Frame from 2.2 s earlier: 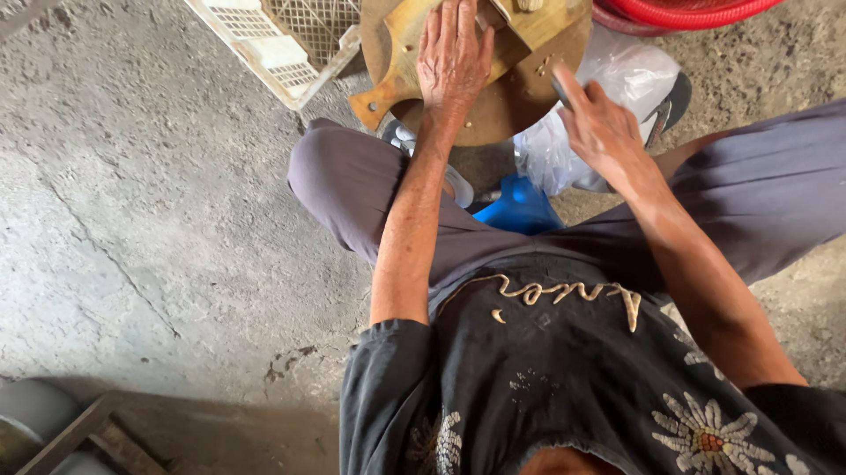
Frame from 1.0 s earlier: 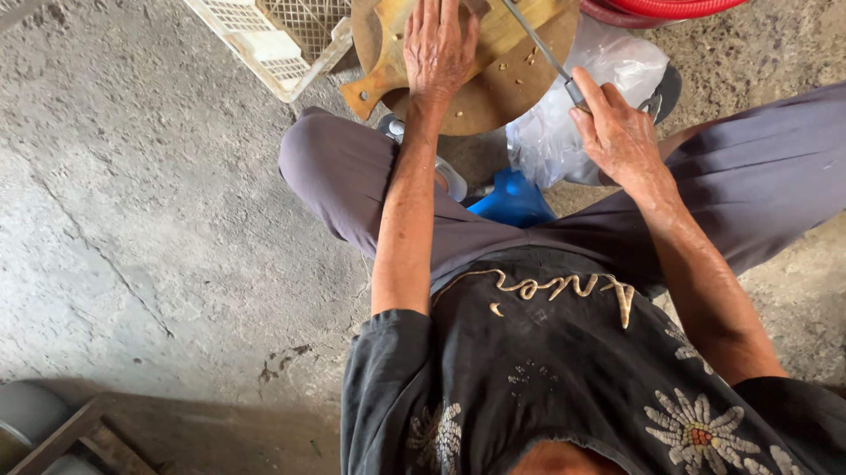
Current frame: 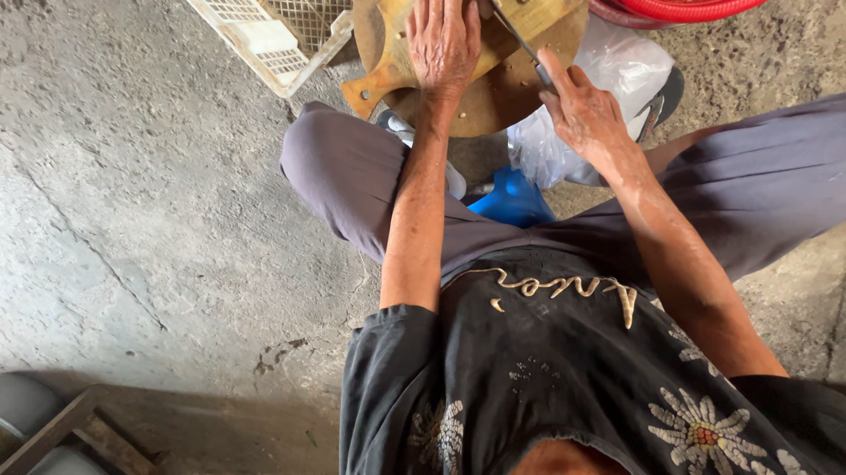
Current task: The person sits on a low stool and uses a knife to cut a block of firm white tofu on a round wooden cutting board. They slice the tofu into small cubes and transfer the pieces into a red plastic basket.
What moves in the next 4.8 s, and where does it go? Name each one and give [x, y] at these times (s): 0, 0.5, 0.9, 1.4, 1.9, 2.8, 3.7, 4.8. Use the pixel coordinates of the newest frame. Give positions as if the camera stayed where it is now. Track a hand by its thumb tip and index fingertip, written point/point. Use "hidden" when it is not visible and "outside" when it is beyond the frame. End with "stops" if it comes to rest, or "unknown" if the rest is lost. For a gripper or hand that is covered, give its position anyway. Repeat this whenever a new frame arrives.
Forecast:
kitchen knife with dark handle: [518, 37] [539, 60] [511, 37] [529, 56] [506, 38] [526, 35] [538, 81] [529, 14]
right hand: [545, 99]/[545, 54] [574, 127]/[579, 82] [543, 102]/[543, 55] [566, 130]/[571, 85] [535, 102]/[537, 56] [537, 89]/[546, 43] [566, 151]/[569, 110] [558, 89]/[570, 43]

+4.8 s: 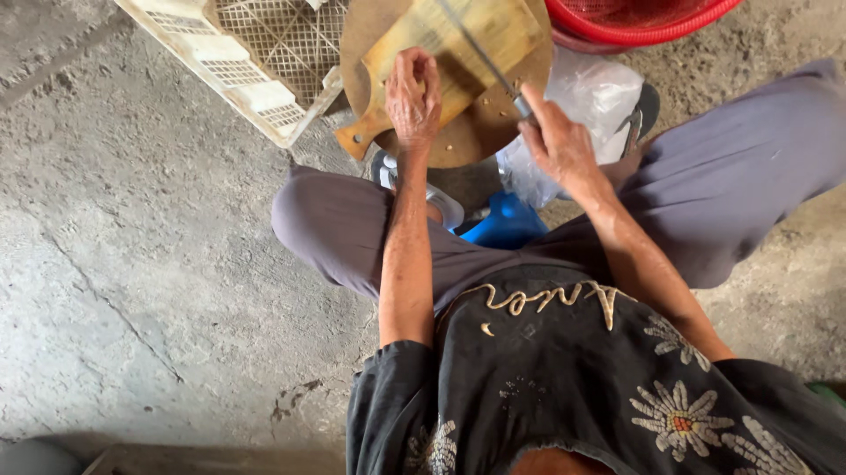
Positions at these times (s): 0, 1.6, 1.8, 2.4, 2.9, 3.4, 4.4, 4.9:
kitchen knife with dark handle: [490, 66] [486, 56] [482, 56] [530, 70] [542, 89] [481, 99] [462, 83] [520, 87]
large white tofu block: hidden hidden [339, 16] [430, 69] [429, 82] [440, 87] [437, 80] [450, 82]
right hand: [525, 126]/[530, 87] [530, 125]/[534, 87] [519, 117]/[525, 76] [544, 123]/[558, 83] [549, 126]/[562, 88] [508, 142]/[510, 105] [496, 124]/[489, 88] [535, 132]/[543, 95]

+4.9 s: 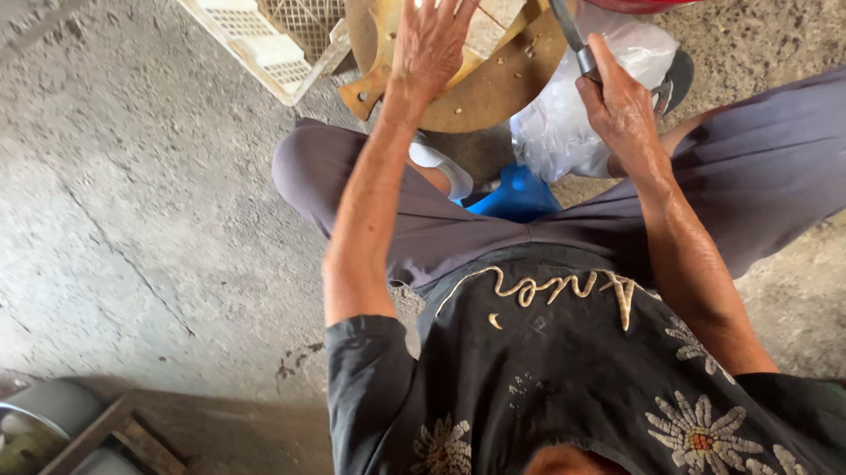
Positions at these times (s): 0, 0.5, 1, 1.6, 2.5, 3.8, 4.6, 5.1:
kitchen knife with dark handle: [568, 26] [581, 33] [555, 27] [534, 9] [546, 36] [532, 26] [529, 29] [536, 27]
large white tofu block: [484, 21] [477, 17] [473, 0] stops
left hand: [448, 21]/outside [472, 24]/[454, 10] [459, 13]/[456, 11] [461, 10]/outside [464, 11]/outside [460, 11]/outside [461, 10]/outside [470, 13]/outside
right hand: [582, 84]/[596, 37] [587, 82]/[607, 40] [577, 90]/[585, 47] [558, 76]/[559, 24] [572, 108]/[579, 61] [565, 95]/[568, 51] [563, 101]/[565, 56] [569, 100]/[575, 55]

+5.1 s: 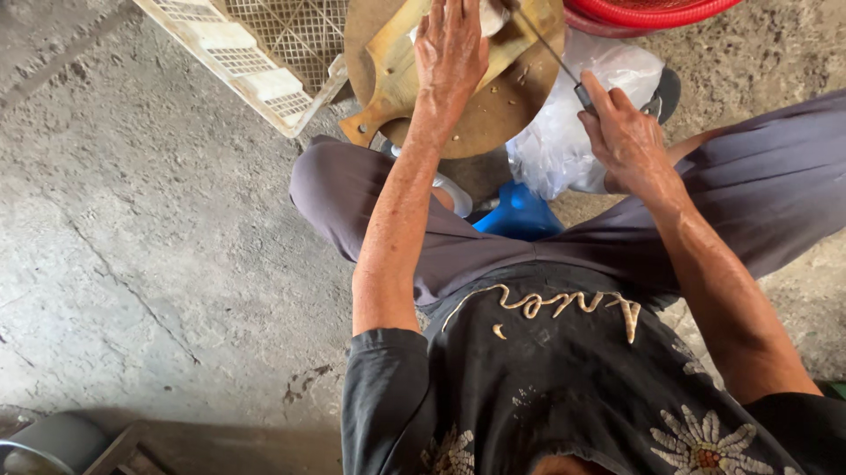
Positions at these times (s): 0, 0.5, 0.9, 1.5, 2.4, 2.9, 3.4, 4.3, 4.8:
kitchen knife with dark handle: [547, 46] [525, 36] [617, 28] [546, 54] [557, 47] [546, 47] [546, 46] [612, 53] [556, 58]
left hand: [481, 33]/outside [480, 34]/[467, 4] [484, 38]/outside [474, 39]/[465, 6] [478, 42]/[464, 10] [481, 44]/[468, 9] [481, 45]/[467, 17] [480, 41]/[463, 10] unknown
right hand: [582, 116]/[588, 72] [551, 92]/[552, 46] [620, 79]/[638, 43] [578, 116]/[580, 73] [580, 108]/[584, 63] [576, 107]/[577, 64] [567, 92]/[566, 53] [608, 85]/[616, 47] [577, 111]/[581, 68]

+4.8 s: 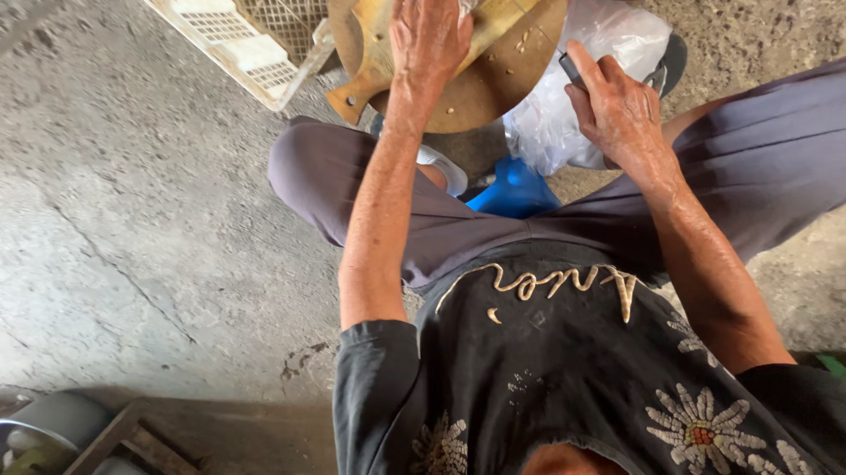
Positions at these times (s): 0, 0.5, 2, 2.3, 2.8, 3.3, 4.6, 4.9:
kitchen knife with dark handle: [545, 33] [529, 32] [532, 31] [523, 38] [536, 32] [500, 17] [519, 43] [494, 21]
right hand: [567, 90]/[571, 43] [565, 96]/[565, 53] [566, 95]/[568, 48] [565, 107]/[564, 60] [571, 96]/[571, 49] [539, 77]/[533, 31] [561, 107]/[558, 61] [527, 76]/[522, 30]

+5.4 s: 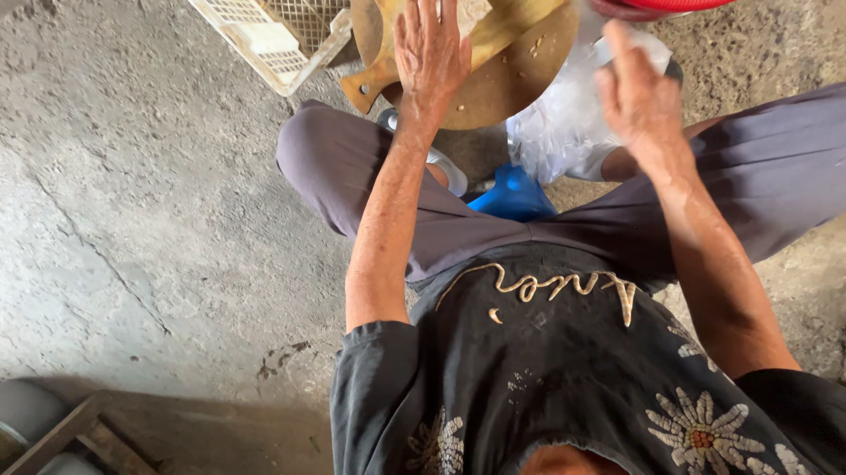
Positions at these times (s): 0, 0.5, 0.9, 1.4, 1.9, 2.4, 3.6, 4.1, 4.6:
kitchen knife with dark handle: [601, 40] [525, 46] [529, 45] [511, 35] [529, 54] [529, 39] [516, 48] [504, 43] [519, 60]
large white tofu block: [468, 13] [467, 14] [468, 15] [465, 21] [468, 22] [465, 24] stops
left hand: [465, 37]/outside [462, 35]/outside [467, 35]/outside [466, 36]/[447, 1] [464, 36]/outside [468, 30]/[446, 15] [459, 42]/[440, 9] [462, 42]/[442, 16] [460, 40]/[440, 9]
right hand: [601, 71]/[615, 30] [557, 107]/[556, 63] [557, 102]/[555, 57] [541, 92]/[540, 49] [566, 114]/[568, 69] [559, 87]/[558, 45] [545, 107]/[545, 65] [529, 89]/[522, 45] [552, 115]/[548, 72]

